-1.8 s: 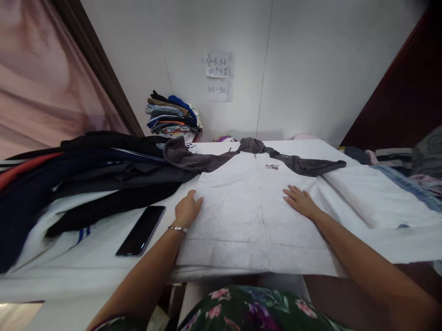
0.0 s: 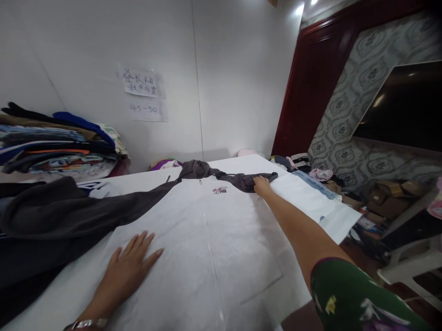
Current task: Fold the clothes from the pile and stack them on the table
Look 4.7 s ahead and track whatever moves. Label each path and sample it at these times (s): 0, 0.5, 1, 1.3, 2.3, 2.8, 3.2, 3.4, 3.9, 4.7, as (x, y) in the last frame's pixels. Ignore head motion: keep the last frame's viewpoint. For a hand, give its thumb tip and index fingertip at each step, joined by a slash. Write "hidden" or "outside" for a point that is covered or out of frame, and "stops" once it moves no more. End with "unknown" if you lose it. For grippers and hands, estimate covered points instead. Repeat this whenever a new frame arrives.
white hoodie with dark grey sleeves and hood: (206, 234) (204, 235) (206, 236) (203, 238) (196, 245) (191, 240) stops
left hand: (154, 255)/(154, 238) (156, 253)/(153, 236) (199, 227)/(193, 209) (236, 204)/(235, 199) (161, 113)/(171, 119) (111, 158)/(131, 157) (131, 193)/(136, 196) (153, 204)/(147, 202) outside/(258, 301) (238, 309)/(238, 308)
right hand: (256, 185)/(253, 181) (263, 166)/(262, 167) (244, 172)/(241, 175) (236, 211)/(228, 206) (244, 249)/(232, 228) (226, 245)/(216, 237) (220, 245)/(217, 230) (237, 237)/(232, 224) (281, 295)/(269, 267) (278, 291)/(265, 293)

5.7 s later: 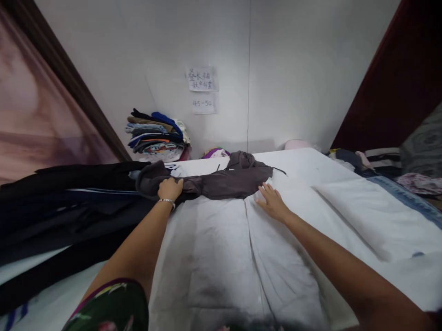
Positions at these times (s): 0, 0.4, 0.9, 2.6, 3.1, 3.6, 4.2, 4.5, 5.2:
white hoodie with dark grey sleeves and hood: (235, 221) (236, 220) (234, 219) (244, 219) (242, 213) (243, 213) (241, 214) (241, 215) (239, 219)
left hand: (184, 179)/(177, 183) (192, 184)/(183, 186) (186, 174)/(185, 177) (255, 204)/(254, 202) (243, 195)/(243, 195) (242, 200)/(241, 200) (257, 207)/(253, 198) (254, 206)/(250, 197) (250, 207)/(249, 197)

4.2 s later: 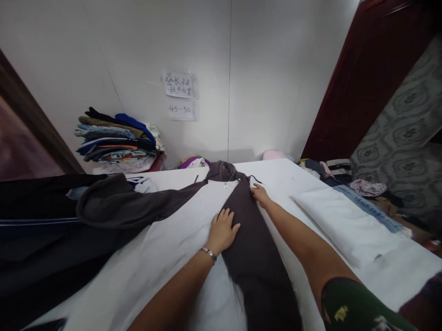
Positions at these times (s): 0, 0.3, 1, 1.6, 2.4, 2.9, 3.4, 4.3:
white hoodie with dark grey sleeves and hood: (222, 232) (222, 232) (220, 237) (220, 237) (215, 241) (217, 237) (208, 256) (213, 257)
left hand: (239, 224)/(235, 214) (236, 223)/(232, 212) (233, 225)/(231, 212) (234, 227)/(233, 214) (104, 209)/(90, 203) (109, 201)/(103, 200) (197, 247)/(196, 254) (129, 322)/(131, 309)
right hand: (250, 188)/(252, 182) (255, 212)/(256, 202) (272, 260)/(263, 234) (263, 316)/(250, 277) (250, 328)/(237, 294) outside/(238, 293) (216, 251)/(208, 243) (227, 108)/(223, 103)

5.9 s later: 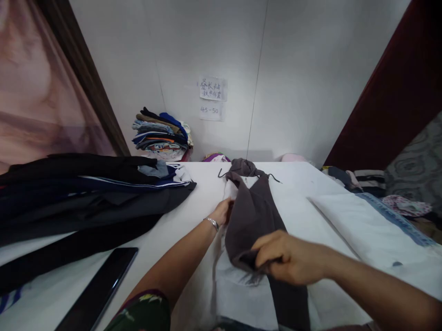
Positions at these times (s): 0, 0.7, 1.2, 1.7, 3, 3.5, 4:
left hand: (235, 196)/(242, 202) (221, 172)/(230, 174) (239, 168)/(236, 166) (234, 174)/(230, 169) (241, 234)/(237, 220) (231, 246)/(220, 232) (240, 265)/(235, 241)
right hand: (271, 270)/(257, 281) (242, 279)/(233, 250) (243, 276)/(234, 250) (244, 276)/(234, 250) (271, 211)/(268, 204) (286, 241)/(285, 229) (290, 255)/(293, 240)

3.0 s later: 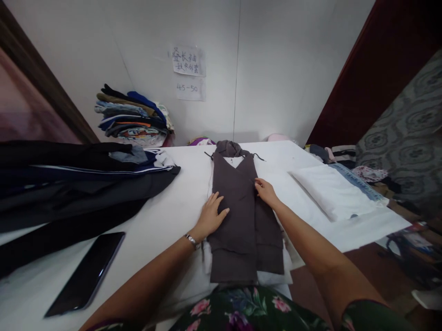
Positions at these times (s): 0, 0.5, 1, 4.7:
left hand: (226, 209)/(223, 198) (216, 219)/(206, 209) (224, 233)/(220, 215) (176, 200)/(174, 191)
right hand: (254, 186)/(252, 181) (267, 209)/(266, 200) (268, 220)/(272, 209) (310, 169)/(316, 163)

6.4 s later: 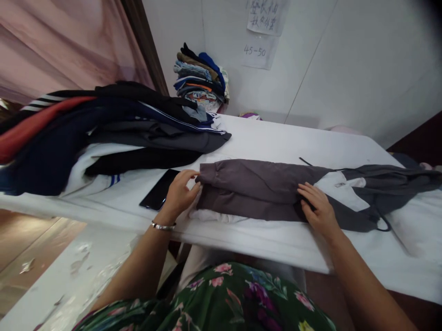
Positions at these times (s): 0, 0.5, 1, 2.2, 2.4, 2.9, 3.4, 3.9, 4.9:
white hoodie with dark grey sleeves and hood: (294, 191) (296, 194) (294, 198) (295, 196) (295, 194) (290, 186) (290, 186) (290, 186) (296, 179)
left hand: (199, 184)/(203, 177) (205, 217)/(200, 213) (192, 201)/(184, 205) (187, 210)/(191, 202) (182, 196)/(186, 192) (216, 157)/(212, 159) (224, 155)/(221, 150) (225, 166)/(231, 165) (225, 184)/(239, 186)
right hand: (301, 204)/(293, 193) (309, 230)/(303, 218) (309, 225)/(302, 216) (301, 226)/(294, 215) (301, 226)/(295, 215) (290, 208)/(287, 194) (291, 206)/(286, 192) (288, 204)/(286, 189) (405, 214)/(399, 220)

